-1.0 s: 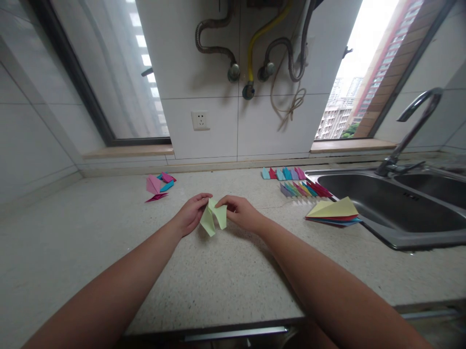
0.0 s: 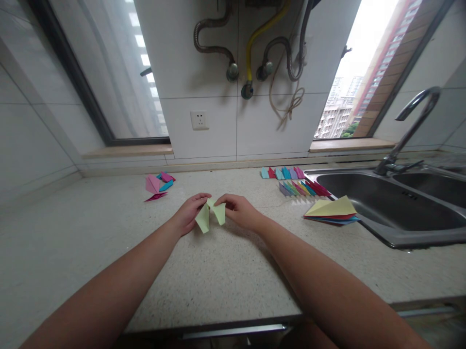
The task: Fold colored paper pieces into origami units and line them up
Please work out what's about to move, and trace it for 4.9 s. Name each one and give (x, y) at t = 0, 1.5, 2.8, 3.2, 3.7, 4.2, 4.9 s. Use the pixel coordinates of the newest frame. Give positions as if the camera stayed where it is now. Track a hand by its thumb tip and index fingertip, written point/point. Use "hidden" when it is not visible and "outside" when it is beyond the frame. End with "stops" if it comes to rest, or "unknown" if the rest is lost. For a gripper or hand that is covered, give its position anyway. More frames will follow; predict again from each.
light green paper airplane: (210, 214) (218, 185) (215, 195) (237, 195) (269, 196) (298, 193) (311, 201)
left hand: (209, 200)/(211, 196) (205, 195)/(204, 192) (207, 200)/(207, 195) (219, 202)/(218, 198) (252, 202)/(252, 199) (276, 196)/(278, 200) (293, 201)/(290, 201)
right hand: (221, 210)/(215, 206) (248, 175)/(245, 176) (253, 191)/(251, 194) (341, 245)/(335, 247) (350, 245)/(345, 250) stops

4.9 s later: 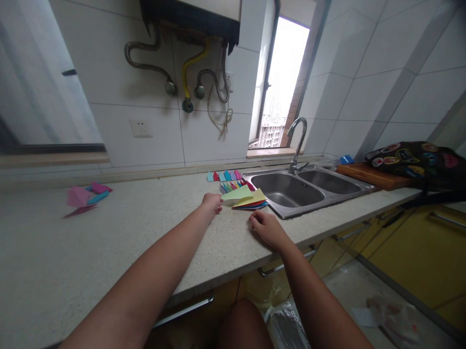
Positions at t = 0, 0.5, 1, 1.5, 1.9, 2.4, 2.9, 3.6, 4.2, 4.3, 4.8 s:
light green paper airplane: (238, 194) (251, 197) stops
magenta origami crane: (81, 210) (81, 210) (81, 210) (81, 210) (81, 210) (81, 210) (81, 210) (88, 208) (158, 212) stops
left hand: (224, 196)/(223, 196) (237, 200)/(236, 199) (238, 205)/(238, 206) (242, 203)/(240, 204) (234, 206)/(233, 202) (129, 225)/(138, 218) (94, 219)/(102, 212) (88, 209)/(91, 208) (150, 212)/(154, 214) (154, 212)/(160, 213) (157, 214)/(165, 212)
right hand: (253, 218)/(253, 224) (253, 218)/(252, 224) (252, 218)/(252, 224) (252, 218)/(252, 224) (251, 218)/(251, 224) (219, 231)/(217, 233) (156, 220)/(154, 217) (158, 219)/(157, 213) (167, 211)/(165, 205) (168, 211)/(166, 207) (166, 212)/(168, 212)

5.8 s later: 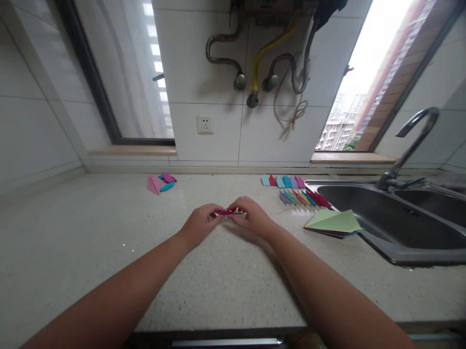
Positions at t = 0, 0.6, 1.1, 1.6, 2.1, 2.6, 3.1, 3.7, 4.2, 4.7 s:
magenta origami crane: (226, 212) (226, 213) (226, 209) (225, 206) (227, 203) (225, 204) (225, 205) (221, 206) (222, 212) (223, 213)
left hand: (224, 216)/(227, 212) (223, 216)/(227, 213) (225, 214)/(223, 206) (225, 212)/(226, 215) (223, 211)/(224, 210) (222, 212)/(225, 210) (223, 210)/(226, 212) stops
right hand: (230, 216)/(229, 213) (229, 217)/(228, 214) (230, 213)/(229, 210) (231, 208)/(228, 206) (230, 210)/(230, 207) (229, 209)/(227, 207) (227, 212)/(226, 211) (223, 214)/(223, 213) (223, 210)/(221, 211) (224, 210)/(222, 212)

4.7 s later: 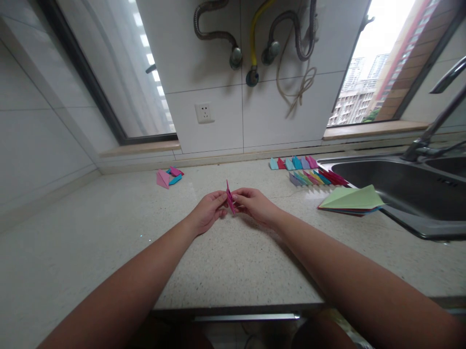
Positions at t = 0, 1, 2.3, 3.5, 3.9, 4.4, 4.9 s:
magenta origami crane: (230, 199) (231, 200) (227, 187) (286, 178) (289, 180) stops
left hand: (229, 194)/(233, 199) (230, 196)/(234, 199) (218, 188)/(220, 188) (232, 201)/(233, 203) (234, 203)/(234, 206) stops
right hand: (231, 196)/(230, 199) (232, 197)/(235, 202) (242, 192)/(242, 192) (292, 183)/(293, 186) (293, 183)/(295, 187) (296, 183)/(298, 185) (294, 182)/(299, 184)

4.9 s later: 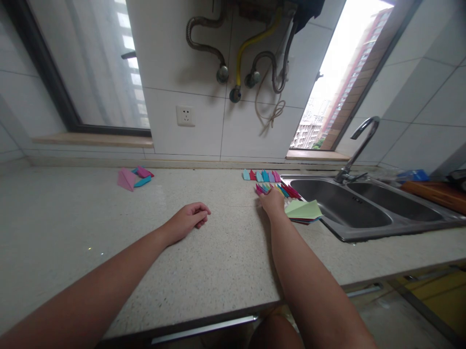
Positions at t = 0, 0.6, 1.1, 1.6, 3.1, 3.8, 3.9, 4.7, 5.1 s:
pink paper airplane: (127, 179) (127, 179) (130, 178) (133, 177) (166, 176) (206, 190) stops
left hand: (209, 213)/(209, 215) (203, 207)/(205, 208) (146, 176)/(148, 174) (145, 185)/(147, 183) (155, 189)/(155, 182) (212, 206)/(213, 201) (213, 207)/(214, 202) (213, 211)/(216, 202) (212, 211)/(216, 202)
right hand: (262, 193)/(265, 195) (205, 221)/(214, 223) (206, 211)/(215, 214) (206, 209)/(215, 212) (207, 207)/(216, 211) (211, 201)/(213, 199) (211, 202)/(213, 200) (211, 205)/(215, 202) (210, 206)/(210, 206)

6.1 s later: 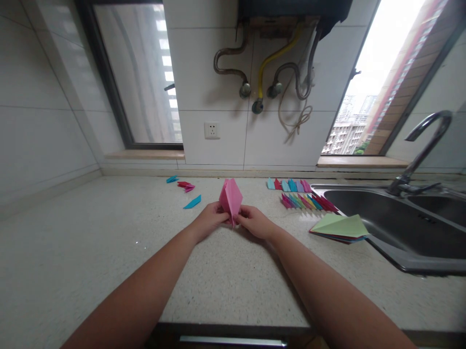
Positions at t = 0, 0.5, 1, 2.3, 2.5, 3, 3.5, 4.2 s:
pink paper airplane: (231, 200) (232, 198) (233, 197) (234, 193) (234, 194) (234, 199) (232, 209) (232, 197)
right hand: (234, 217)/(231, 219) (235, 215)/(233, 218) (236, 214)/(234, 216) (238, 210)/(238, 212) (238, 210)/(237, 213) (239, 212)/(237, 211) (238, 212)/(237, 212) (238, 210)/(241, 209)

